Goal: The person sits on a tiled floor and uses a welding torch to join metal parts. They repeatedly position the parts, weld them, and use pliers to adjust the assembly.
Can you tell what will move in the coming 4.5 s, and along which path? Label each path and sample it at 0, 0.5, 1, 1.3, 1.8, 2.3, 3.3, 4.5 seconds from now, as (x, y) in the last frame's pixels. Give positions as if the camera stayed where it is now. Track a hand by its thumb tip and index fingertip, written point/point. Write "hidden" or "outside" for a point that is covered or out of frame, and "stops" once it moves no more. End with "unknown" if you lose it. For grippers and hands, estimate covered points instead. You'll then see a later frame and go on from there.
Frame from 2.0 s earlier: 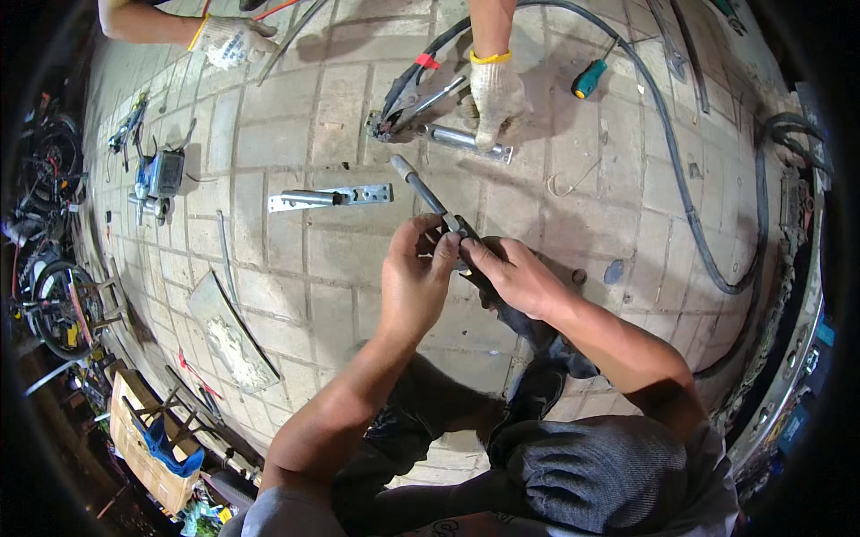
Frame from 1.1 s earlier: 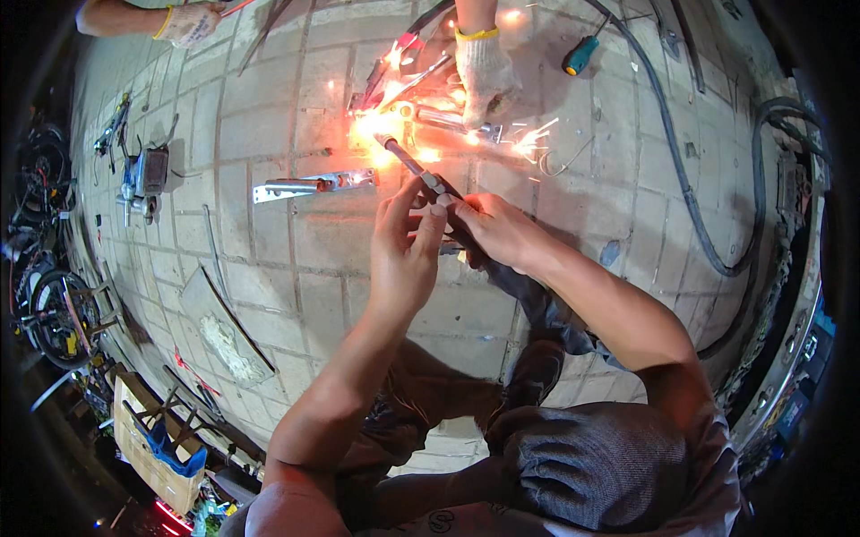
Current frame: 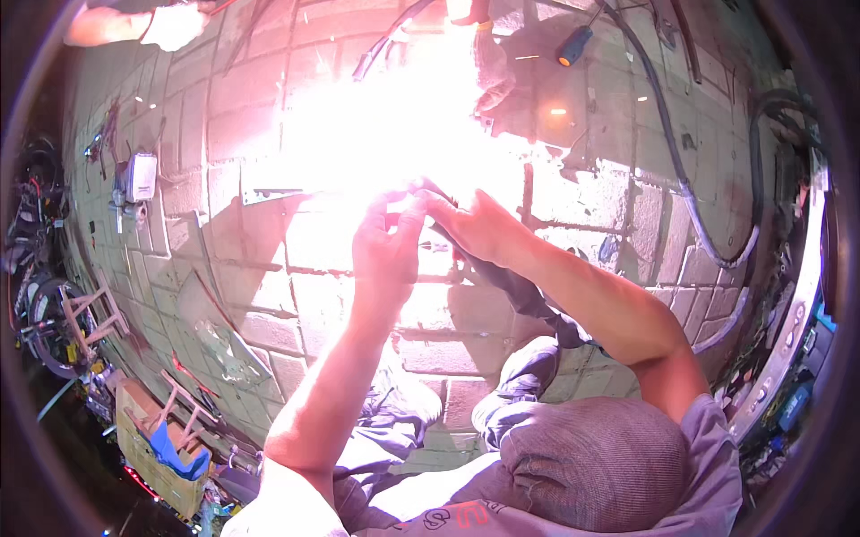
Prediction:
black welding torch: (443, 208) (500, 250) (518, 253) (516, 245) (511, 236) (509, 230) (507, 232) (471, 260)
left hand: (417, 198)/(408, 172) (423, 170)/(426, 139) (431, 155)/(435, 112) (425, 162)/(434, 110) (424, 164)/(435, 109) (423, 164)/(434, 109) (423, 160)/(433, 111) (435, 156)/(430, 114)
right hand: (420, 195)/(441, 227) (503, 267)/(518, 280) (519, 274)/(529, 281) (514, 263)/(528, 276) (510, 249)/(525, 257) (509, 246)/(526, 256) (504, 246)/(515, 256) (505, 208)/(521, 169)

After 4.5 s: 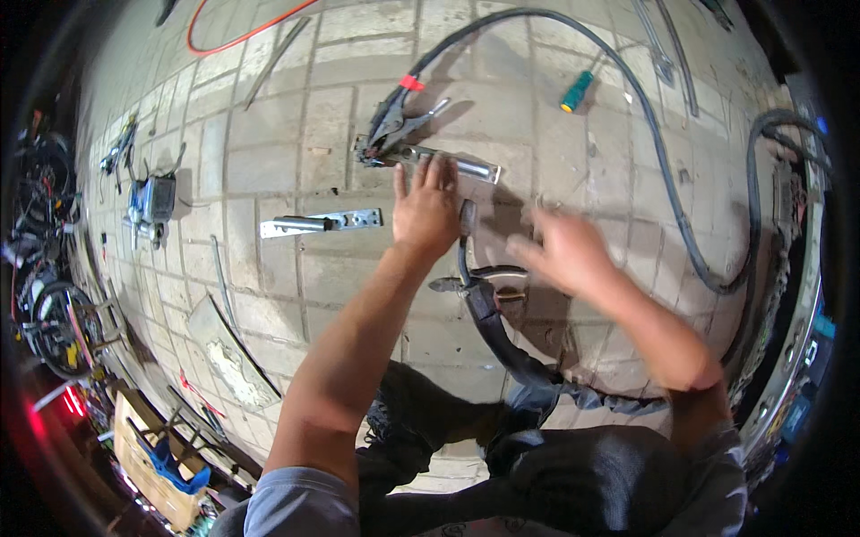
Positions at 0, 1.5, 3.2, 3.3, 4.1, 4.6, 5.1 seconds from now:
black welding torch: (481, 299) (481, 299) (476, 205) (475, 206) (551, 204) (518, 302) (514, 280)
perforated metal strip: (425, 158) (434, 151) (402, 142) (403, 142) (433, 152) (424, 150) (424, 150)
ground clamp with red tape: (391, 124) (414, 106) stops
left hand: (452, 199)/(448, 159) (467, 199)/(462, 156) (475, 206)/(467, 170) (479, 204)/(469, 171) (453, 190)/(453, 156) (449, 185)/(453, 154) (446, 188)/(454, 155)
right hand: (515, 251)/(531, 214) (460, 106)/(451, 70) (441, 164)/(449, 201) (437, 168)/(448, 202) (555, 214)/(546, 260) (510, 317)/(530, 311) (505, 293)/(526, 288)

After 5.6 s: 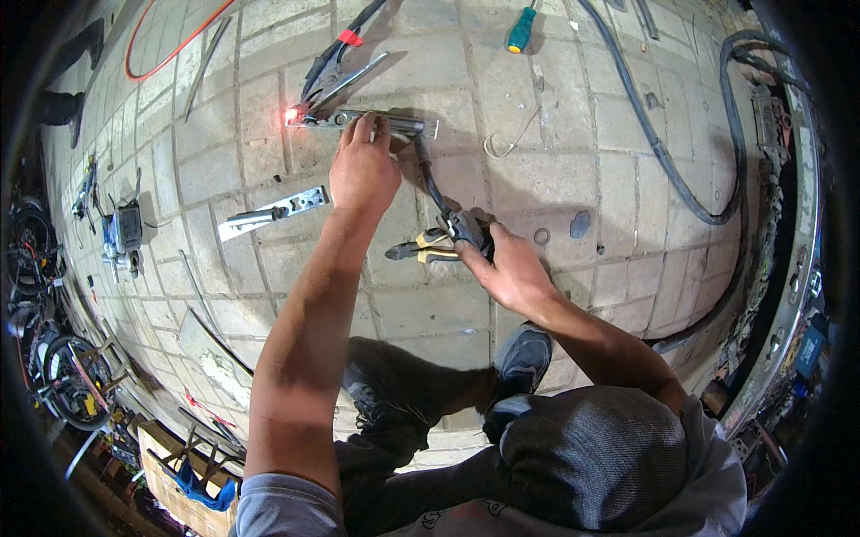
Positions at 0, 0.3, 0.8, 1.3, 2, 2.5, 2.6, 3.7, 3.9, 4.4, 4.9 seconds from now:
left hand: (381, 157)/(382, 117) (381, 158)/(382, 116) (380, 159)/(382, 117) (385, 138)/(387, 124) (384, 135)/(389, 120) (387, 134)/(388, 124) (388, 133)/(389, 124) (380, 135)/(389, 115) (379, 131)/(385, 111) (344, 91)/(320, 79) (345, 94)/(318, 80)
right hand: (460, 249)/(490, 242) (460, 249)/(488, 240) (456, 251)/(477, 236) (461, 250)/(477, 244) (460, 243)/(471, 259) (463, 238)/(471, 256) (462, 241)/(469, 255) (459, 247)/(468, 259) (458, 245)/(465, 257) (458, 246)/(466, 265) (458, 245)/(465, 265)

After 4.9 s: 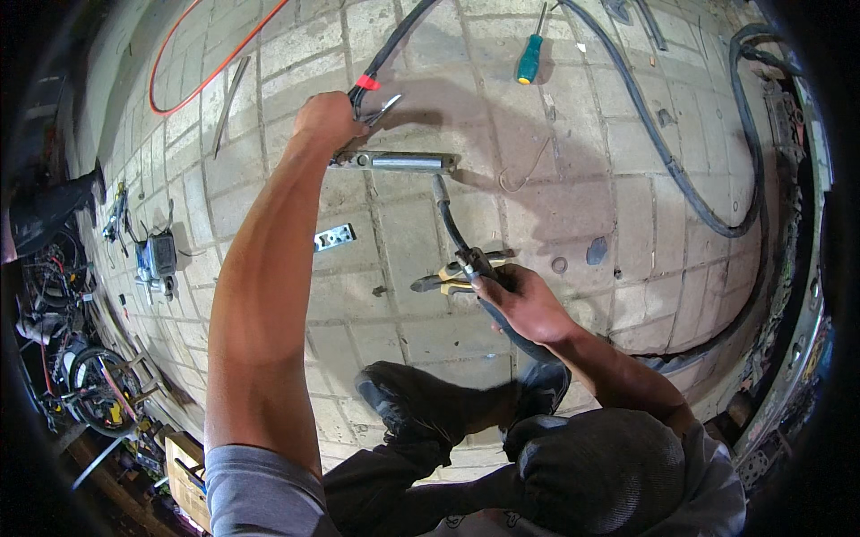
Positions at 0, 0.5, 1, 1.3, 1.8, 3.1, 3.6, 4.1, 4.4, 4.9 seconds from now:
left hand: (366, 133)/(339, 119) (363, 134)/(341, 120) (368, 134)/(345, 123) (365, 133)/(340, 119) (395, 156)/(392, 142) (404, 167)/(411, 155) (403, 170)/(410, 156) (396, 171)/(402, 155) stops
right hand: (476, 279)/(485, 295) (475, 280)/(481, 293) (477, 281)/(485, 295) (481, 287)/(486, 301) (491, 292)/(492, 305) (478, 302)/(483, 311) stops

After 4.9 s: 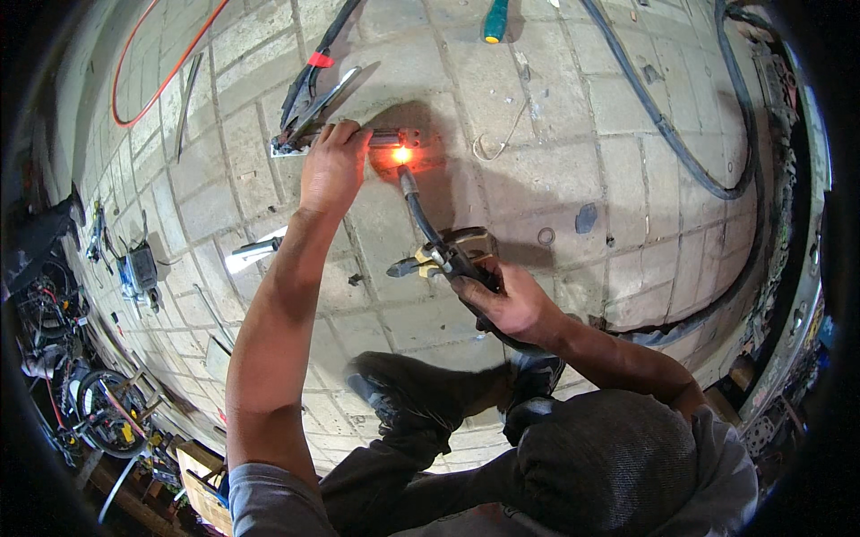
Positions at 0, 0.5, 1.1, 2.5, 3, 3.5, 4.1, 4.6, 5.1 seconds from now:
black welding torch: (453, 260) (462, 261) (548, 184) stops
short steel tube: (374, 138) (373, 130) (409, 259) (360, 141) stops
perforated metal strip: (375, 144) (375, 144) (375, 144) (342, 141) (344, 142) (343, 143) (337, 146) (343, 142) (336, 147)
yellow and black pliers: (429, 262) (429, 262) (429, 262) (445, 125) (445, 132) (435, 130) (419, 180) (427, 157) (407, 154)
left hand: (362, 150)/(366, 132) (367, 143)/(363, 123) (408, 260)/(402, 253) (357, 157)/(350, 152) (355, 151)/(351, 145) (355, 154)/(350, 149) (360, 153)/(351, 149) (360, 153)/(350, 146) (352, 161)/(351, 152)
right hand: (458, 286)/(464, 292) (467, 289)/(475, 289) (523, 236)/(550, 195) (494, 120)/(483, 101) (500, 133)/(494, 122) (461, 164)/(464, 160) (441, 172)/(440, 198) (453, 147)/(443, 178) (428, 153)/(425, 186)

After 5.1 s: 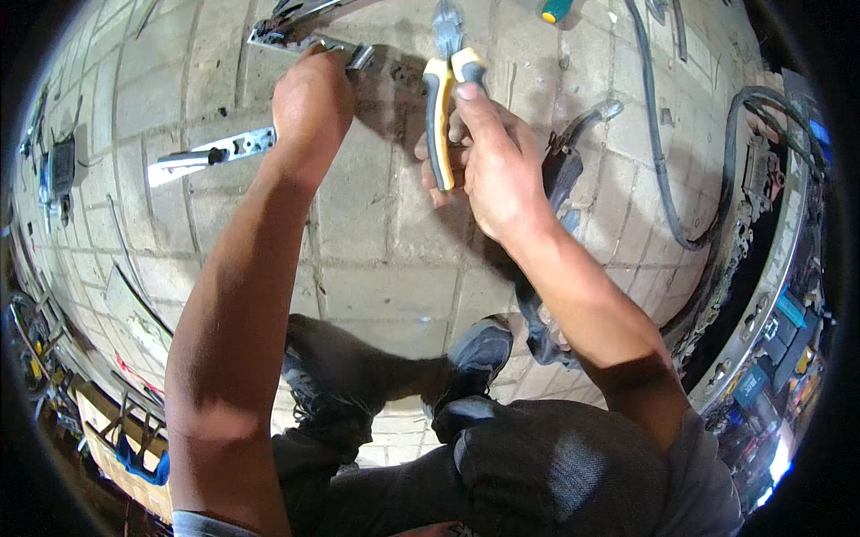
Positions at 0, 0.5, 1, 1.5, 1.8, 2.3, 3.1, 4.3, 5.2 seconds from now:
short steel tube: (360, 59) (372, 57) (370, 72) (389, 74) (373, 77) (396, 70) (429, 108) stops
perforated metal strip: (343, 52) (349, 50) (360, 49) (360, 49) (360, 49) (360, 49) (360, 49) (359, 64) (361, 59)
ground clamp with red tape: (296, 12) (296, 12) (296, 12) (296, 12) (296, 12) (296, 12) (296, 12) outside outside
yellow and black pliers: (453, 83) (500, 102) (443, 237) stops
left hand: (344, 80)/(345, 71) (364, 74)/(356, 64) (364, 88)/(363, 63) (372, 87)/(398, 58) (335, 84)/(352, 44) (351, 75)/(360, 50) (332, 116)/(323, 105) (270, 69)/(271, 43) (269, 60)/(274, 57)
right hand: (465, 95)/(438, 132) (495, 141)/(505, 137) (458, 273)/(475, 251) (525, 242)/(542, 224) (492, 190)/(511, 171) (434, 89)/(440, 74) (465, 123)/(460, 88) outside outside

